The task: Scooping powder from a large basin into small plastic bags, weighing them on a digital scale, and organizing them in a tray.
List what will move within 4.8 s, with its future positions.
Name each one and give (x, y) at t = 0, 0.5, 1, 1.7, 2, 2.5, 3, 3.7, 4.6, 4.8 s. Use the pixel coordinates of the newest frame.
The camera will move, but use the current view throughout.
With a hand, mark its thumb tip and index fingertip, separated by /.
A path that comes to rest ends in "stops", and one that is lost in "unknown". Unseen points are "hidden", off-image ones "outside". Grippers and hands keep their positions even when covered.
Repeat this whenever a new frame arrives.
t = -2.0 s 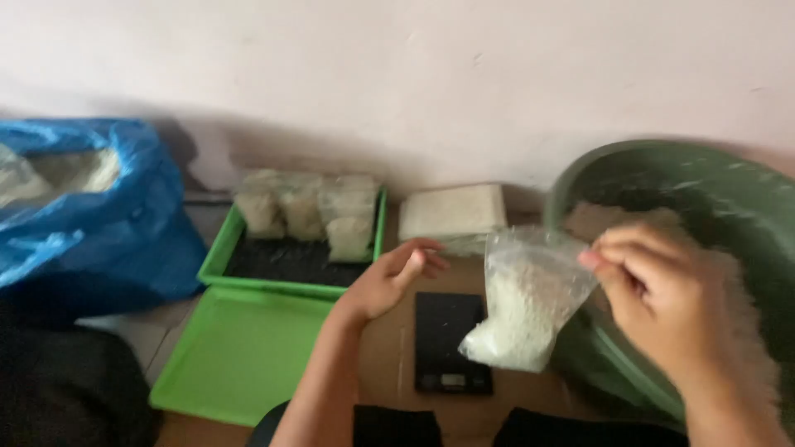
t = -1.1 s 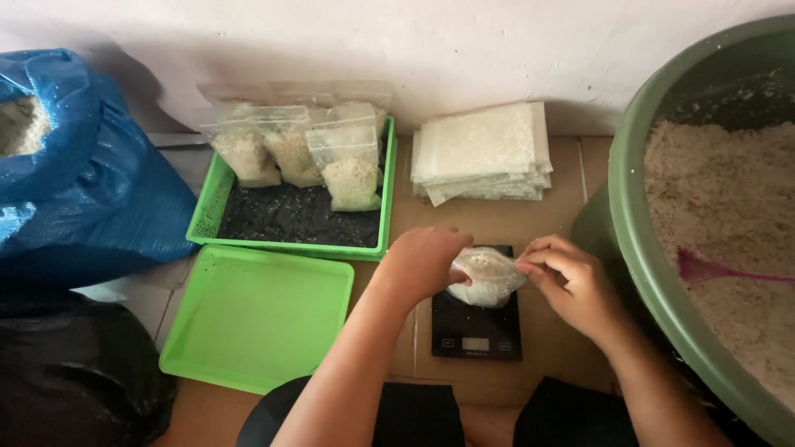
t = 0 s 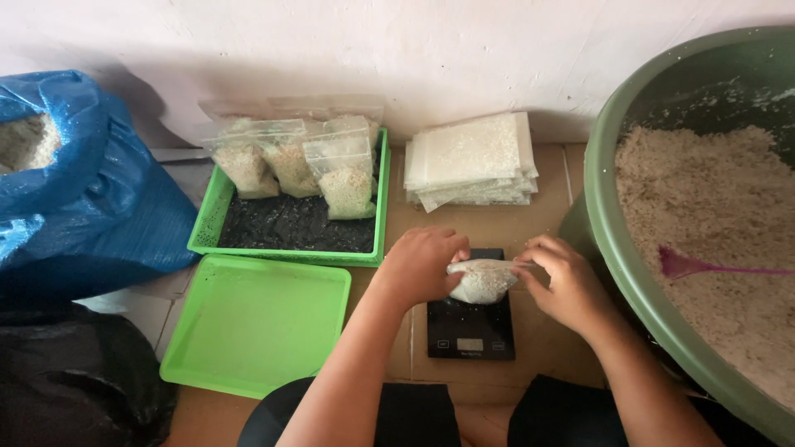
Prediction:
filled zip bag of powder: (481, 281) (490, 279) (490, 288) (492, 286) (493, 287) (491, 286) (482, 281) (483, 281) (479, 264) (478, 263)
left hand: (457, 273)/(458, 258) (477, 279)/(471, 273) (484, 277)/(479, 269) (484, 271)/(479, 267) (485, 270)/(481, 264) (482, 271)/(479, 266) (449, 266)/(449, 263) (447, 265)/(451, 263) (443, 254)/(443, 253) (445, 254)/(445, 251)
right hand: (520, 271)/(519, 268) (511, 286)/(510, 282) (509, 279)/(509, 271) (510, 277)/(509, 273) (508, 276)/(510, 272) (506, 277)/(510, 270) (528, 270)/(526, 266) (529, 270)/(528, 267) (527, 262)/(522, 258) (523, 256)/(520, 251)

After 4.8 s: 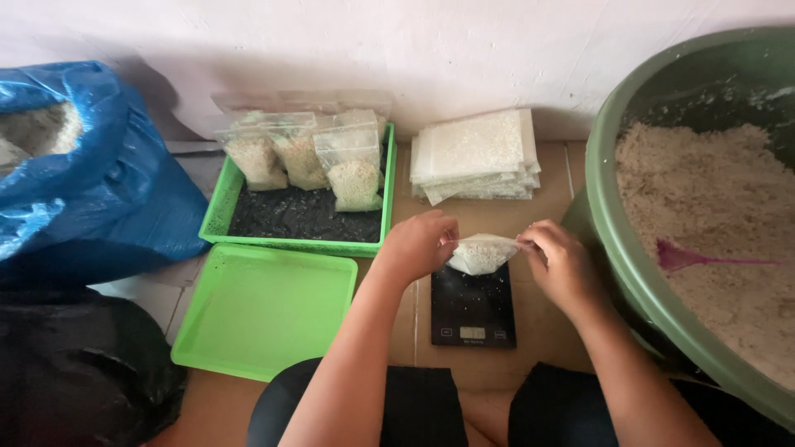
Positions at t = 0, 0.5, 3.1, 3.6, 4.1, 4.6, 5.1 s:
filled zip bag of powder: (481, 255) (480, 254) (219, 171) (219, 171) (232, 177) stops
left hand: (449, 246)/(448, 242) (454, 250)/(450, 246) (240, 178)/(188, 187) (243, 194)/(197, 190) (373, 167)/(359, 165) (450, 267)/(431, 260) (456, 256)/(433, 245)

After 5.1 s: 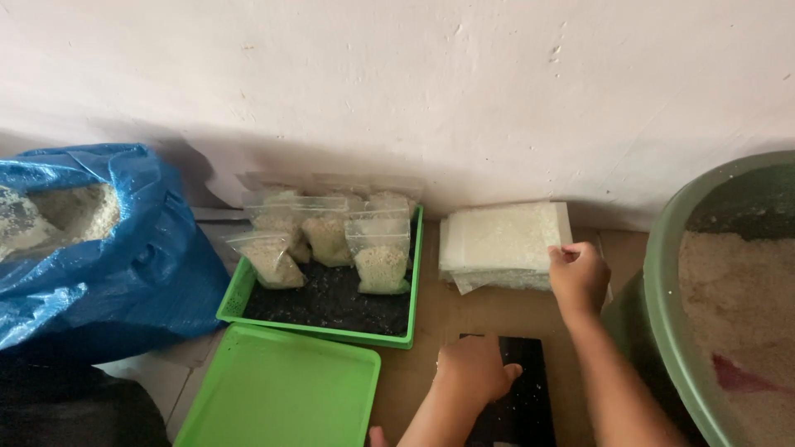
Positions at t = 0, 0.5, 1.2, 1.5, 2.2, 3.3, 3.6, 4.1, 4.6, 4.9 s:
powder-speckled empty zip bag: (509, 236) (517, 206) (538, 253) (536, 254) (530, 247) (542, 293) (563, 312) (586, 331) (553, 291) (526, 314)
left hand: (512, 370)/(483, 350) (513, 374)/(484, 343) (506, 361)/(473, 358) (516, 314)/(482, 308) (477, 268)/(472, 258) (493, 285)/(493, 274) (517, 312)/(519, 303) (510, 330)/(515, 316) (553, 330)/(498, 247) (488, 309)/(485, 301)
right hand: (556, 251)/(567, 254) (572, 240)/(580, 238) (575, 304)/(581, 297) (562, 311)/(556, 309) (544, 328)/(534, 313) (610, 331)/(607, 317) (607, 344)/(605, 305) (599, 366)/(606, 308) (587, 322)/(597, 307) (574, 301)/(568, 298)

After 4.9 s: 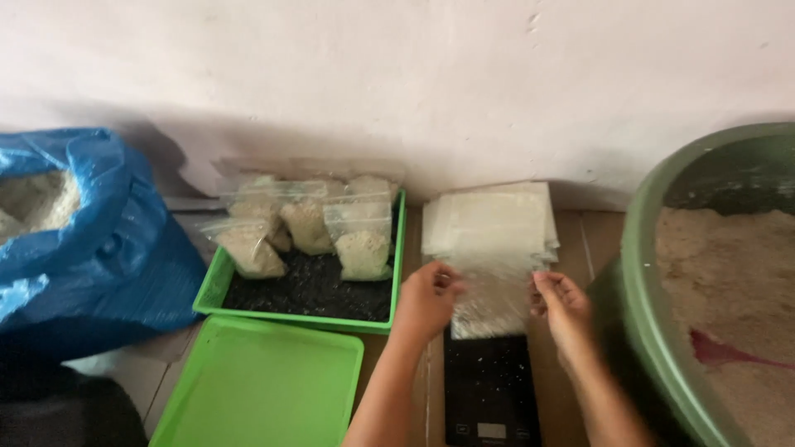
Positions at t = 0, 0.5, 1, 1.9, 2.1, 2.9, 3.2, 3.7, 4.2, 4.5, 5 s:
powder-speckled empty zip bag: (492, 292) (472, 227) (450, 218) stops
clear zip bag: hidden hidden (528, 210) (537, 210) (521, 209) (555, 177) (522, 208) (513, 289) (529, 301) stops
left hand: (458, 290)/(455, 283) (466, 250)/(458, 257) (471, 248)/(464, 248) (471, 247)/(468, 249) (484, 250)/(478, 251) (478, 244)/(472, 246) (453, 234)/(466, 235) (454, 278)/(456, 276) (523, 325)/(513, 314) (527, 299)/(534, 301) (532, 306)/(535, 299)
right hand: (541, 280)/(536, 278) (535, 270)/(543, 260) (541, 228)/(547, 225) (575, 216)/(585, 216) (555, 222)/(560, 221) (569, 220)/(578, 212) (560, 258)/(570, 255) (567, 347)/(561, 346) (529, 335)/(530, 313) (539, 335)/(543, 305) (538, 338)/(540, 307)

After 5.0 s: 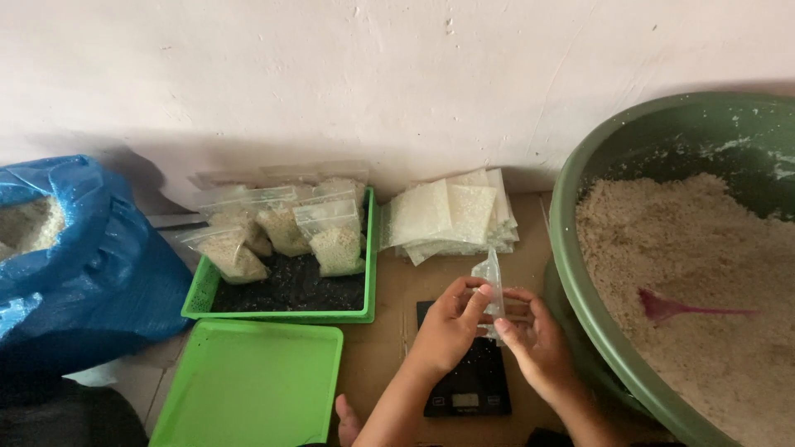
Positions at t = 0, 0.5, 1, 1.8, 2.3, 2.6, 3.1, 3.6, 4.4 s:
clear zip bag: (491, 288) (498, 290) (498, 297) (494, 306) (496, 305) (498, 298) (487, 312) (500, 306) (488, 327)
left hand: (485, 295)/(491, 288) (492, 313)/(484, 312) (511, 324)/(493, 315) (496, 327)/(480, 339) (491, 333)/(486, 329) (489, 333)/(484, 322) (478, 331)/(469, 320) (513, 364)/(478, 277) (497, 355)/(479, 291)
right hand: (499, 326)/(501, 296) (515, 324)/(516, 317) (509, 333)/(515, 323) (509, 337)/(513, 321) (502, 347)/(506, 330) (502, 345)/(499, 320) (522, 335)/(522, 313) (524, 329)/(526, 317) (520, 350)/(524, 323)

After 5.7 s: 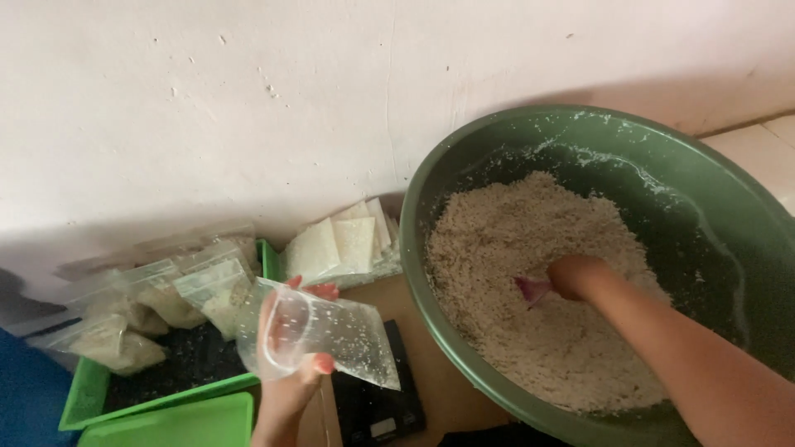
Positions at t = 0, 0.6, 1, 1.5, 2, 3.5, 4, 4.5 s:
clear zip bag: (320, 335) (526, 193) (537, 215) (530, 228) (521, 215) (527, 207) (527, 205) (535, 203)
pink plastic spoon: (540, 289) (535, 286) (558, 259) (624, 185) (555, 192) (537, 288) (543, 272) (603, 193)
left hand: (331, 363)/(300, 277) (560, 220)/(519, 159) (548, 248)/(525, 187) (540, 263)/(513, 195) (544, 234)/(497, 191) (545, 244)/(529, 184) (546, 235)/(529, 181) (544, 241)/(523, 177)
right hand: (565, 287)/(570, 289) (550, 285)/(550, 283) (573, 257)/(569, 262) (667, 185)/(667, 191) (588, 189)/(602, 208) (553, 285)/(558, 293) (551, 268)/(558, 273) (637, 194)/(638, 200)

